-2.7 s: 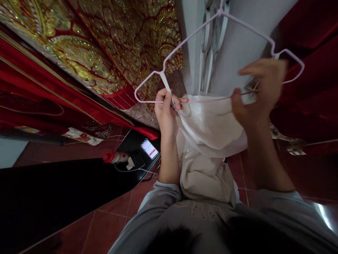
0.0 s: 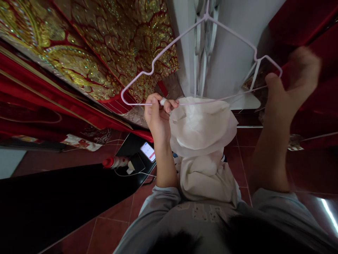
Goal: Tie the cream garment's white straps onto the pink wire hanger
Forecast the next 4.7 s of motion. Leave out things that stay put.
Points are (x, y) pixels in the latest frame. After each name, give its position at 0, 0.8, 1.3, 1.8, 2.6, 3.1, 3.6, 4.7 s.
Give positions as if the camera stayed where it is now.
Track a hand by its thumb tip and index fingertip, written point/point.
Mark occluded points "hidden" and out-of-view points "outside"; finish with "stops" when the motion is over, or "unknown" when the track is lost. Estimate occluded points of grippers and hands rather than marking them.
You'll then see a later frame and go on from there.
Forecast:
pink wire hanger: (203, 67) (209, 69) (213, 67) (212, 67) (212, 69) (209, 69) (215, 66) (214, 67)
cream garment with white straps: (204, 143) (205, 142) (209, 141) (209, 143) (196, 143) (198, 142) (199, 142) (206, 141)
left hand: (152, 91)/(159, 101) (161, 98)/(167, 105) (171, 101)/(173, 107) (171, 98)/(171, 104) (132, 106)/(130, 99) (163, 85)/(148, 71) (159, 94)/(149, 86) (164, 100)/(167, 104)
right hand: (261, 81)/(283, 54) (255, 77)/(253, 73) (294, 67)/(288, 50) (237, 97)/(227, 88) (207, 114)/(207, 98) (203, 116)/(204, 106) (205, 113)/(205, 104) (271, 64)/(273, 52)

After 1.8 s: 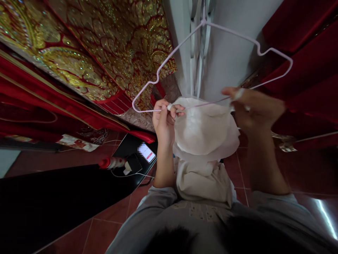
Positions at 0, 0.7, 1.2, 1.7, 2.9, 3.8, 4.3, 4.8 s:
cream garment with white straps: (204, 144) (191, 144) (193, 143) (194, 143) (200, 142) (199, 145) (197, 142) (196, 144)
left hand: (167, 100)/(167, 106) (128, 107)/(126, 100) (159, 86)/(145, 73) (155, 96)/(145, 88) (160, 102)/(164, 105) (170, 105)/(172, 108) (126, 96)/(127, 91) (144, 94)/(157, 100)
right hand: (230, 100)/(222, 90) (202, 115)/(202, 100) (198, 117)/(200, 108) (201, 114)/(201, 106) (262, 69)/(263, 57) (201, 105)/(199, 106) (203, 107)/(198, 103) (207, 110)/(203, 98)

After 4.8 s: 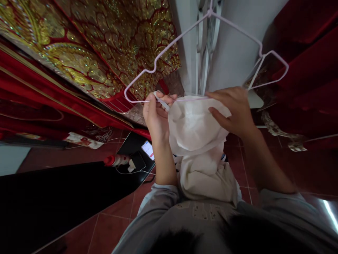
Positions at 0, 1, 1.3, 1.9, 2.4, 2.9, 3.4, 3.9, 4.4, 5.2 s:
pink wire hanger: (208, 65) (214, 65) (216, 64) (218, 64) (214, 66) (214, 65) (217, 66) (197, 61) (188, 66) (210, 63)
cream garment with white straps: (202, 143) (205, 142) (207, 140) (214, 144) (208, 144) (199, 142) (199, 144) (182, 145) (188, 144) (200, 141)
left hand: (149, 91)/(162, 97) (157, 93)/(168, 104) (166, 98)/(173, 108) (169, 98)/(174, 107) (165, 95)/(171, 105) (134, 103)/(127, 96) (153, 82)/(150, 89) (139, 99)/(143, 99) (118, 81)/(122, 77) (142, 83)/(151, 83)
right hand: (214, 107)/(210, 95) (282, 62)/(285, 57) (303, 62)/(331, 34) (237, 100)/(257, 67) (220, 102)/(218, 92) (221, 99)/(218, 90) (231, 97)/(228, 83) (207, 105)/(206, 103) (218, 107)/(205, 99) unknown

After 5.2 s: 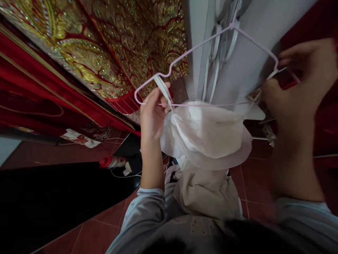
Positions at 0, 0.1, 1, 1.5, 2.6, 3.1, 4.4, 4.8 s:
pink wire hanger: (224, 74) (224, 75) (206, 81) (214, 81) (213, 79) (210, 79) (232, 77) (223, 78)
cream garment with white straps: (207, 151) (208, 152) (205, 158) (207, 156) (209, 159) (209, 155) (210, 159) (218, 155)
left hand: (153, 86)/(163, 87) (156, 87)/(167, 89) (176, 86)/(176, 89) (189, 112)/(184, 107) (177, 91)/(179, 102) (175, 92)/(177, 102) (155, 91)/(140, 85) (174, 97)/(174, 103)

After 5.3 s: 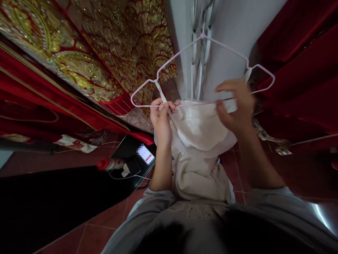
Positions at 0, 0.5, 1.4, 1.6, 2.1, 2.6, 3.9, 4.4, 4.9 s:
pink wire hanger: (203, 76) (200, 80) (195, 80) (195, 79) (193, 82) (199, 79) (198, 79) (202, 79) (197, 80)
left hand: (168, 100)/(164, 103) (126, 91)/(137, 89) (163, 99)/(166, 104) (161, 98)/(164, 104) (161, 99)/(165, 104) (167, 100)/(169, 104) (160, 95)/(163, 102) (164, 99)/(167, 103) (163, 114)/(163, 109)
right hand: (218, 101)/(214, 95) (204, 109)/(198, 108) (231, 98)/(239, 90) (235, 96)/(234, 93) (234, 92)/(233, 81) (227, 110)/(234, 95) (246, 98)/(265, 79) (240, 83)/(252, 65) (199, 115)/(195, 108)

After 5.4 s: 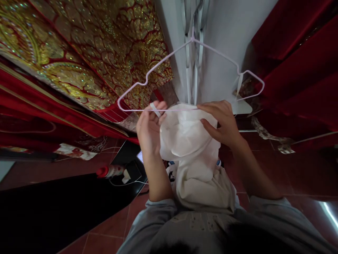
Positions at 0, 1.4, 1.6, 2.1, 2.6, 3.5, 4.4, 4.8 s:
pink wire hanger: (192, 82) (200, 81) (203, 80) (198, 79) (197, 81) (191, 83) (189, 82) (192, 83)
cream garment with white straps: (194, 152) (189, 151) (192, 151) (195, 152) (203, 151) (194, 152) (196, 153) (199, 149)
left hand: (143, 108)/(151, 106) (151, 112)/(133, 97) (161, 102)/(147, 95) (151, 102)/(156, 105) (153, 105)/(159, 108) (137, 107)/(143, 103) (147, 107)/(153, 112) (151, 110)/(155, 115)
right hand: (205, 118)/(201, 107) (201, 119)/(206, 95) (203, 119)/(208, 95) (213, 113)/(228, 91) (238, 77)/(247, 68) (196, 119)/(192, 112) (238, 100)/(233, 96) (257, 92)/(284, 63)

